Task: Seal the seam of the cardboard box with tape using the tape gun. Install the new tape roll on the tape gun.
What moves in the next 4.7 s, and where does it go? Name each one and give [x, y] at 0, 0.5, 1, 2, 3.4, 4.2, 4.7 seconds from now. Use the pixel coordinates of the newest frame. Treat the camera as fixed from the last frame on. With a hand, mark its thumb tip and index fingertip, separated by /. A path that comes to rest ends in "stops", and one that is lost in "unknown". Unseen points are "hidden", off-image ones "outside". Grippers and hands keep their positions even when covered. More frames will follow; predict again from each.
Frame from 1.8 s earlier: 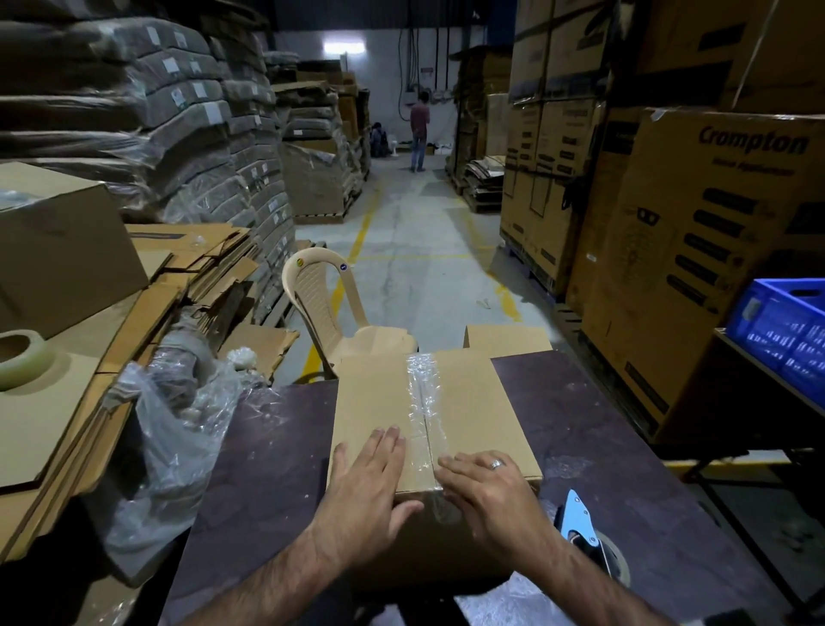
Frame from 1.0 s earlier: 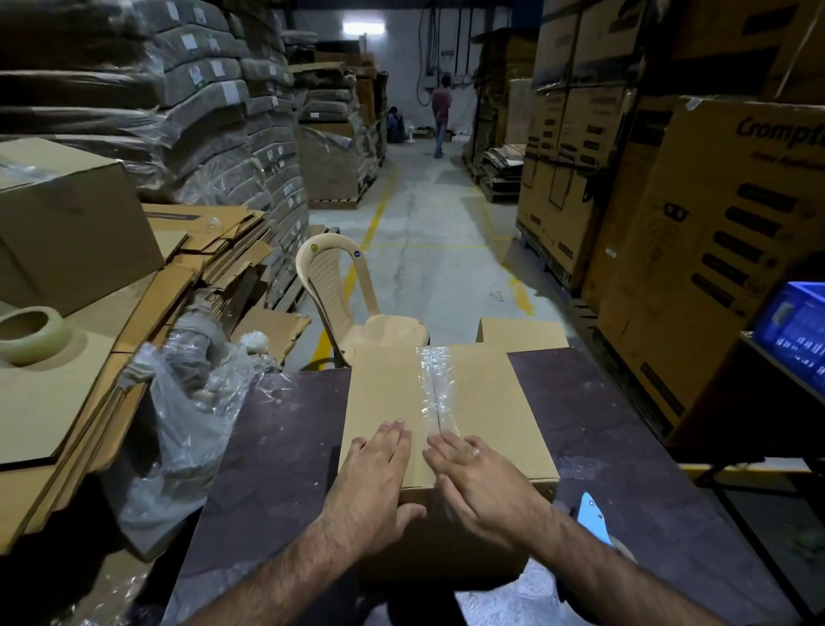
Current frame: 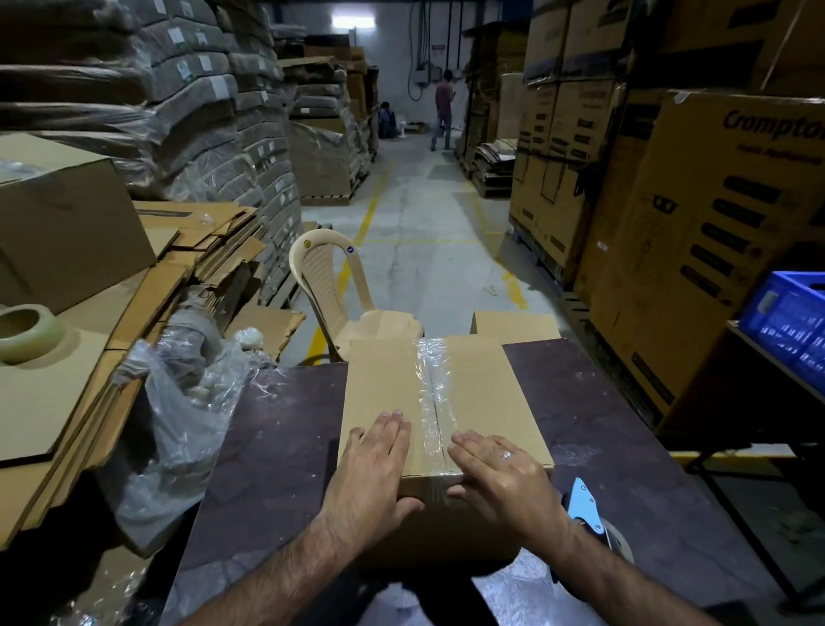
blue tape gun with clear tape roll: [592, 523] [592, 523] [592, 523] [597, 545] [453, 393] [443, 407] [444, 409]
left hand: [429, 491]/[409, 406] [423, 500]/[412, 409] [602, 555]/[600, 511] [585, 542]/[577, 528] [428, 417]/[438, 393] [418, 412]/[432, 385] [430, 413]/[417, 385]
right hand: [448, 484]/[454, 449] [487, 503]/[478, 452] [624, 505]/[623, 491] [632, 558]/[650, 576] [473, 346]/[467, 323] [452, 371]/[450, 344] [478, 376]/[472, 341]

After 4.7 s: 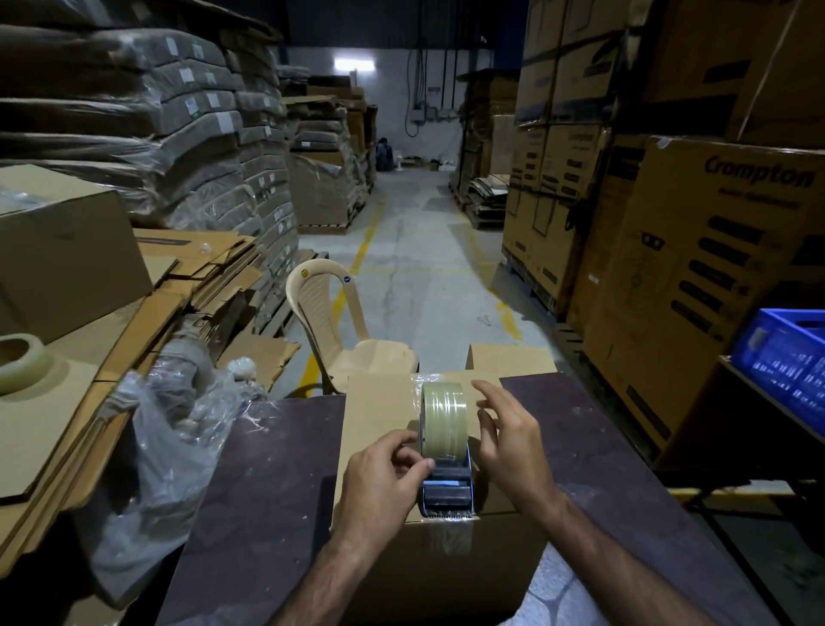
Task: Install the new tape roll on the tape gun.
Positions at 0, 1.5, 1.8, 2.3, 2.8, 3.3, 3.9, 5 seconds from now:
blue tape gun with clear tape roll: [445, 450] [434, 454] [432, 455] stops
left hand: [430, 455]/[418, 425] [420, 461]/[405, 441] [418, 463]/[410, 441] [416, 464]/[412, 447] [409, 460]/[404, 445] [410, 463]/[402, 439] [424, 485]/[404, 434] [416, 466]/[407, 466]
right hand: [479, 416]/[473, 380] [455, 462]/[453, 443] [449, 476]/[446, 459] [440, 480]/[441, 477] [430, 468]/[438, 470] [428, 463]/[434, 463] [442, 457]/[444, 469] [450, 464]/[448, 474]

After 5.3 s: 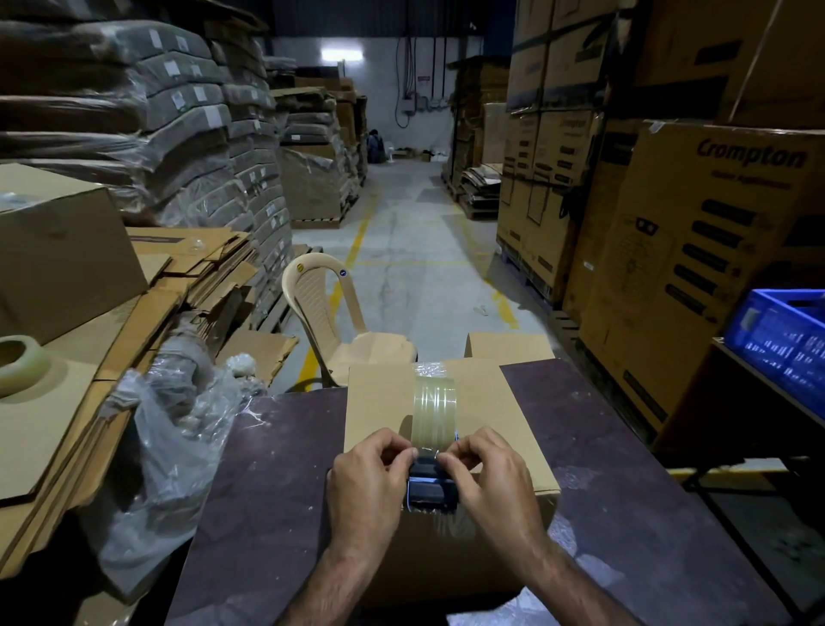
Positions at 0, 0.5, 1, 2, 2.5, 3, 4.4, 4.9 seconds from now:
left hand: [416, 446]/[414, 451] [408, 453]/[411, 455] [403, 464]/[408, 458] [427, 446]/[412, 428] [421, 431]/[416, 439] [415, 439]/[418, 450] [409, 452]/[418, 457] [410, 455]/[414, 456]
right hand: [445, 455]/[449, 463] [442, 457]/[452, 456] [434, 420]/[446, 436] [442, 406]/[452, 428] [451, 412]/[448, 433] [449, 420]/[451, 429] [421, 496]/[431, 481] [424, 497]/[433, 481]

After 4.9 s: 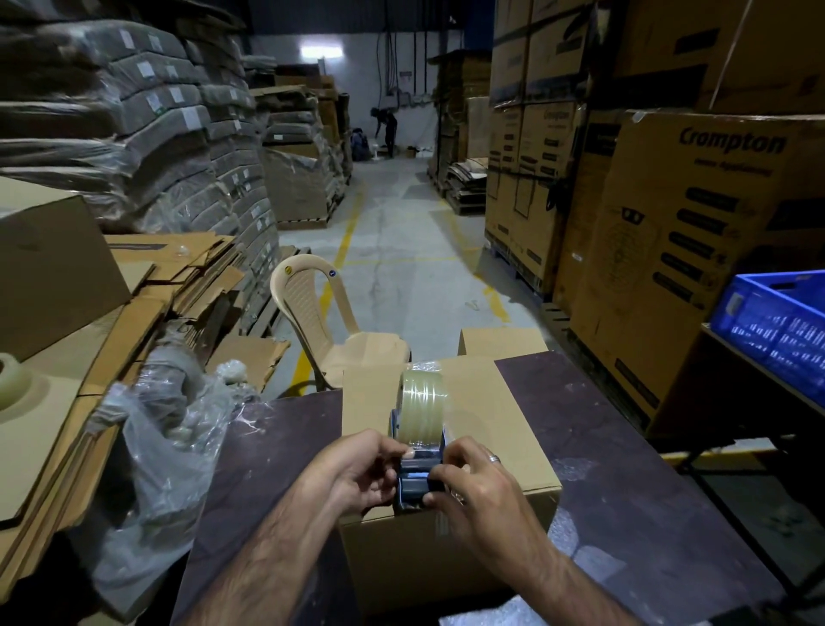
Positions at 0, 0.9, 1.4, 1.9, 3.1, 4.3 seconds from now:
blue tape gun with clear tape roll: [419, 440] [453, 432] [431, 434] [427, 432] [418, 437] [412, 434]
left hand: [408, 459]/[413, 460] [423, 449]/[440, 427] [410, 450]/[409, 416] [410, 451]/[412, 428] [413, 449]/[402, 415] [382, 424]/[376, 403]
right hand: [425, 501]/[434, 484] [469, 467]/[473, 440] [443, 465]/[432, 434] [442, 436]/[427, 436] [435, 433]/[419, 434] [418, 408]/[418, 418]

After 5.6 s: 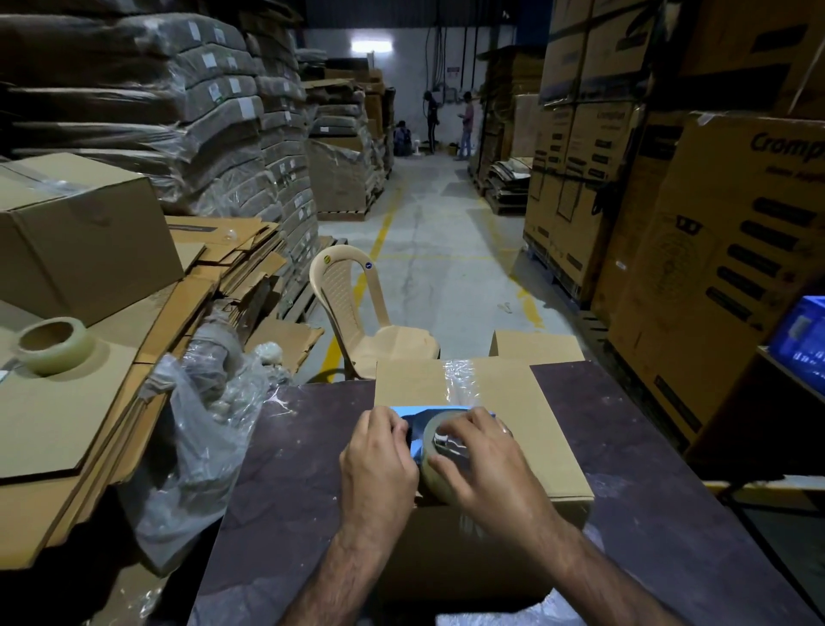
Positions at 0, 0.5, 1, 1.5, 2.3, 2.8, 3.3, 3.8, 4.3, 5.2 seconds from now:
blue tape gun with clear tape roll: [432, 445] [442, 449] [455, 445] [463, 434] [462, 431] [468, 432] stops
left hand: [393, 422]/[399, 432] [373, 441]/[403, 402] [403, 451]/[424, 433] [443, 465]/[435, 452] [449, 476]/[444, 444] [458, 491]/[447, 465] [450, 447]/[456, 467] [452, 441]/[457, 464] [440, 439]/[444, 466] [445, 471]/[450, 479]
right hand: [430, 450]/[430, 430] [448, 494]/[443, 433] [486, 422]/[457, 396] [477, 401]/[446, 398] [486, 402]/[485, 360] [478, 468]/[476, 450] [481, 466]/[480, 456] [488, 468]/[488, 455] [484, 463]/[481, 456] [473, 471]/[473, 455]

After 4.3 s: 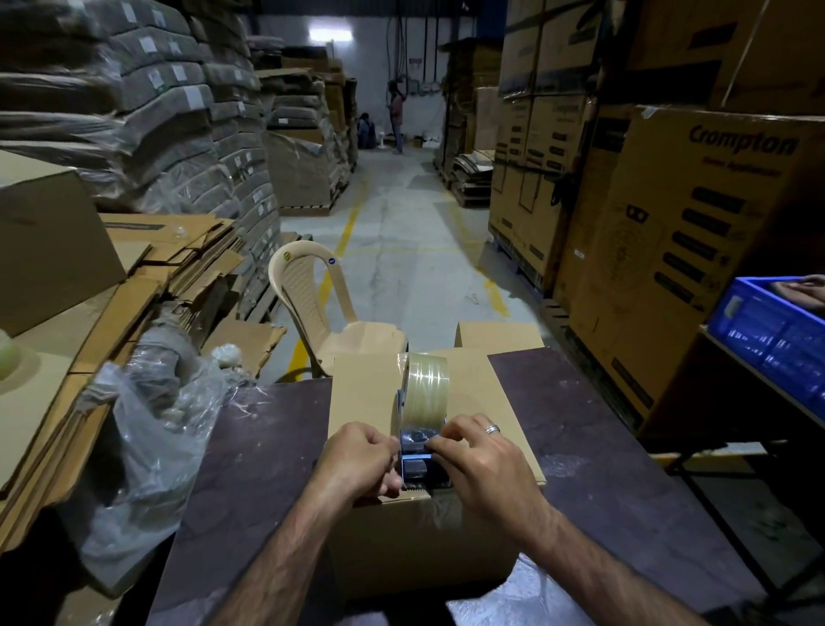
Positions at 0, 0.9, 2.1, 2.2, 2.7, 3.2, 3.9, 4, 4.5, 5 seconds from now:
left hand: [394, 432]/[398, 459] [399, 463]/[403, 471] [395, 448]/[407, 446] [400, 444]/[411, 449] [400, 452]/[397, 442] [399, 444]/[417, 464] [427, 457]/[421, 467] [427, 459]/[421, 467] [430, 465]/[417, 466] [430, 469]/[423, 470]
right hand: [436, 453]/[434, 446] [426, 462]/[426, 446] [443, 456]/[442, 449] [448, 453]/[442, 450] [447, 460]/[447, 455] [448, 456]/[441, 436] [440, 447]/[436, 431] [438, 447]/[435, 429] [447, 455]/[442, 445] [459, 461]/[450, 452]

